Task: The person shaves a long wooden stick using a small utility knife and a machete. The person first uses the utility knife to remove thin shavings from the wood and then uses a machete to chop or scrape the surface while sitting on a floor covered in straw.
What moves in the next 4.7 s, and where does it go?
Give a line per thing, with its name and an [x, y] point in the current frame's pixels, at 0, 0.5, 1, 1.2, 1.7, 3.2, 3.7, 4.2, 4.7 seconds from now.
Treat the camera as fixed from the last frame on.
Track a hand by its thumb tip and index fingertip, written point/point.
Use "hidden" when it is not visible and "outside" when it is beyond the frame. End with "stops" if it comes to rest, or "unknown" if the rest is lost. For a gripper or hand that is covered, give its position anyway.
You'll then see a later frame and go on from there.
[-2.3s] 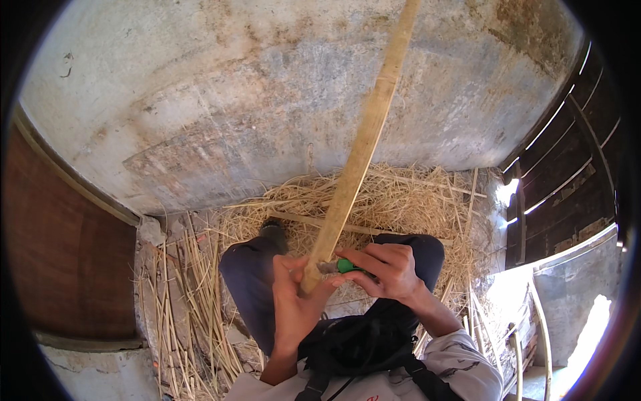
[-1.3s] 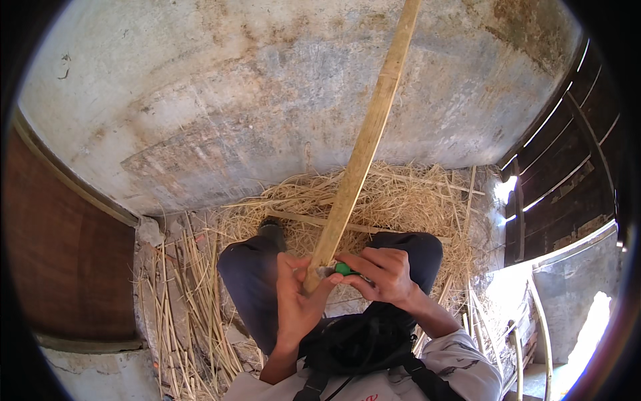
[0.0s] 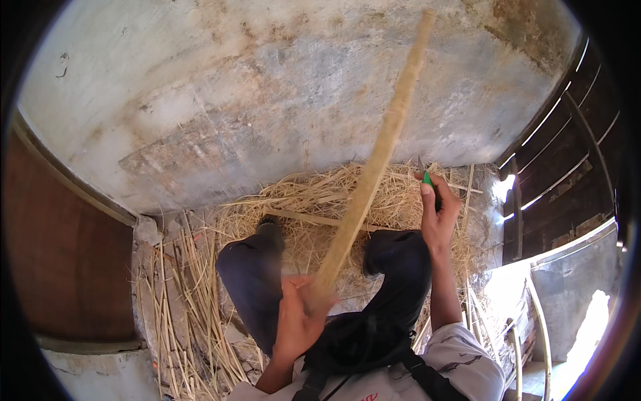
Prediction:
long flat bamboo stick: [381, 155] [369, 144] [372, 147] [372, 147] [370, 144] [380, 145] [373, 143] [369, 147] [363, 153]
green utility knife: [428, 181] [364, 259] [352, 268] [356, 261] [354, 257] [384, 223] [355, 248] [366, 231] [365, 227]
left hand: [329, 295]/[309, 280] [337, 288]/[312, 265] [337, 289]/[315, 272] [340, 290]/[315, 275] [336, 290]/[312, 277] [333, 268]/[325, 259] [333, 267]/[329, 262] [327, 274]/[323, 274] [325, 285]/[320, 285]
right hand: [420, 184]/[419, 178] [356, 272]/[360, 249] [351, 279]/[351, 257] [350, 274]/[354, 249] [355, 256]/[361, 234] [366, 237]/[363, 218] [345, 260]/[349, 228] [353, 241]/[359, 211] [355, 232]/[362, 204]

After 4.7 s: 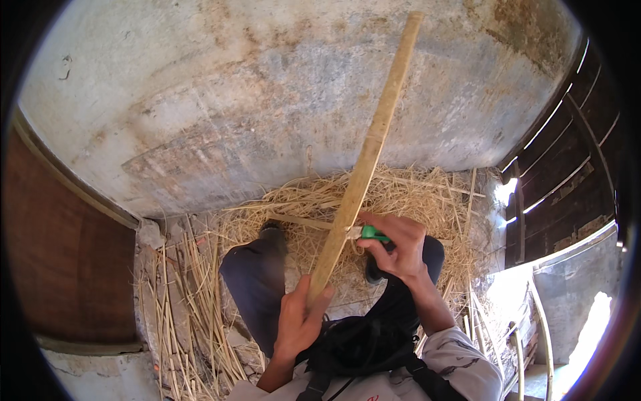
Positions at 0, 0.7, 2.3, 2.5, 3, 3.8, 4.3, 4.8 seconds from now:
long flat bamboo stick: [368, 158] [413, 227] [338, 142] [348, 143] [344, 144] [339, 147] [353, 148] [354, 148]
green utility knife: [370, 233] hidden [352, 270] [340, 274] [340, 271] [381, 238] [344, 272] [347, 265]
left hand: [330, 290]/[324, 291] [329, 331]/[323, 325] [338, 293]/[322, 275] [340, 291]/[326, 268] [337, 282]/[325, 270] [338, 296]/[320, 280] [340, 291]/[319, 280] [340, 291]/[319, 282]
right hand: [360, 238]/[367, 210] [446, 139]/[434, 139] [345, 283]/[344, 257] [341, 285]/[336, 261] [337, 283]/[337, 254] [369, 245]/[373, 230] [342, 285]/[340, 258] [344, 278]/[344, 250]

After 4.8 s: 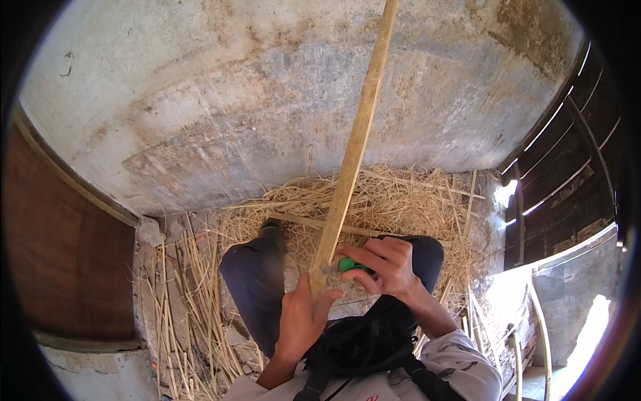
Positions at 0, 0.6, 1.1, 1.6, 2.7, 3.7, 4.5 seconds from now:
long flat bamboo stick: [355, 148] [345, 160] [345, 180] [344, 182] [354, 167] [364, 176] [355, 157]
green utility knife: [347, 265] [353, 235] [370, 183] [374, 166] [416, 168] [403, 194] [399, 185]
left hand: [339, 290]/[318, 281] [324, 294]/[311, 290] [322, 302]/[313, 306] [320, 307]/[310, 308] [306, 302]/[292, 309] [334, 263]/[315, 229] [317, 267]/[310, 240]
right hand: [343, 277]/[344, 249] [347, 245]/[349, 223] [367, 188]/[370, 175] [368, 170]/[372, 160] [372, 172]/[377, 158] [370, 194]/[370, 195] [394, 201]/[392, 179]

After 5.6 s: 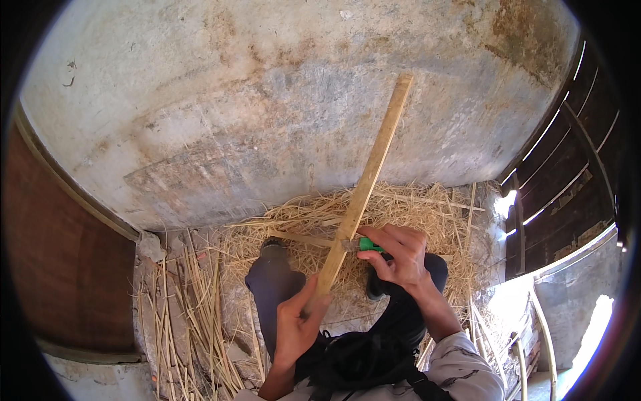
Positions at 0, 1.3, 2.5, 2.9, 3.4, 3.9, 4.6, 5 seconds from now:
long flat bamboo stick: [364, 190] [365, 206] [357, 191] [353, 188] [348, 194] [336, 210] [355, 195] [376, 202]
green utility knife: [367, 244] [386, 221] [354, 267] [352, 265] [362, 249] [414, 193] [370, 247] [402, 212]
left hand: [325, 298]/[317, 275] [328, 307]/[316, 283] [328, 299]/[322, 278] [325, 303]/[320, 282] [323, 310]/[319, 289] [314, 314]/[308, 295] [325, 305]/[317, 280] [328, 317]/[320, 286]
right hand: [356, 255]/[361, 228] [358, 225]/[347, 211] [351, 280]/[348, 250] [351, 274]/[351, 244] [354, 259]/[360, 230] [421, 196]/[407, 193] [349, 257]/[346, 248] [381, 213]/[380, 219]

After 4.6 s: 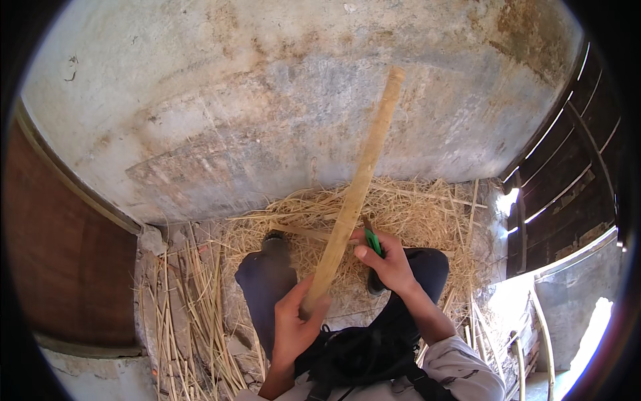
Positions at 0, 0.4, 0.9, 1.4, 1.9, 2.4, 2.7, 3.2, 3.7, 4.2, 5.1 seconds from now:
long flat bamboo stick: [359, 188] [380, 195] [402, 194] [377, 165] [374, 162] [378, 164] [373, 162] [367, 161] [368, 163] [363, 166] [347, 168]
green utility knife: [373, 241] [406, 206] [424, 190] [384, 256] [351, 285] [351, 287] [358, 276] [353, 277] [353, 278] [350, 276] [345, 272]
left hand: [327, 299]/[319, 273] [329, 311]/[322, 280] [335, 308]/[327, 303] [344, 304]/[325, 293] [349, 307]/[335, 281] [351, 306]/[335, 291] [351, 305]/[334, 293] [344, 308]/[331, 292] [342, 308]/[328, 296] [340, 307]/[327, 294] [338, 306]/[325, 307]
right hand: [352, 251]/[349, 241] [384, 206]/[384, 212] [428, 175]/[416, 181] [379, 264]/[376, 247] [349, 297]/[346, 271] [352, 294]/[348, 268] [354, 287]/[355, 261] [352, 287]/[351, 263] [352, 287]/[352, 262] [349, 286]/[348, 261] [346, 276]/[346, 251]

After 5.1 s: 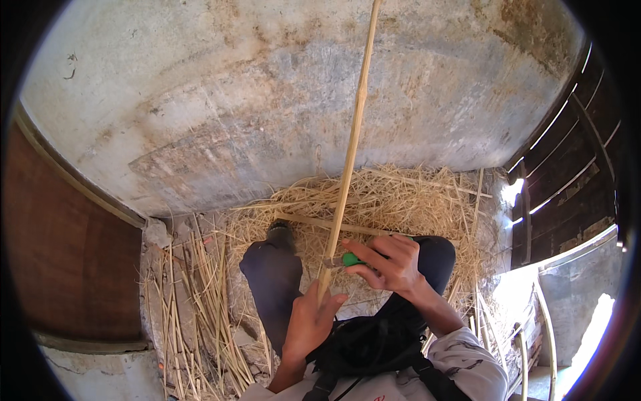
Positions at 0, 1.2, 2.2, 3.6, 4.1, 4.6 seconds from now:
long flat bamboo stick: [352, 153] [378, 168] [381, 194] [387, 159] [387, 152] [380, 153]
green utility knife: [351, 260] [370, 244] [424, 152] [408, 207] [363, 257] [358, 258]
left hand: [344, 295]/[330, 296] [344, 310]/[333, 306] [342, 330]/[328, 325] [328, 284]/[338, 294] [327, 278]/[342, 278] [327, 279]/[335, 282]
right hand: [352, 264]/[351, 239] [361, 256]/[370, 238] [423, 153]/[425, 149] [402, 217]/[390, 199] [358, 268]/[364, 248] [354, 268]/[360, 249]

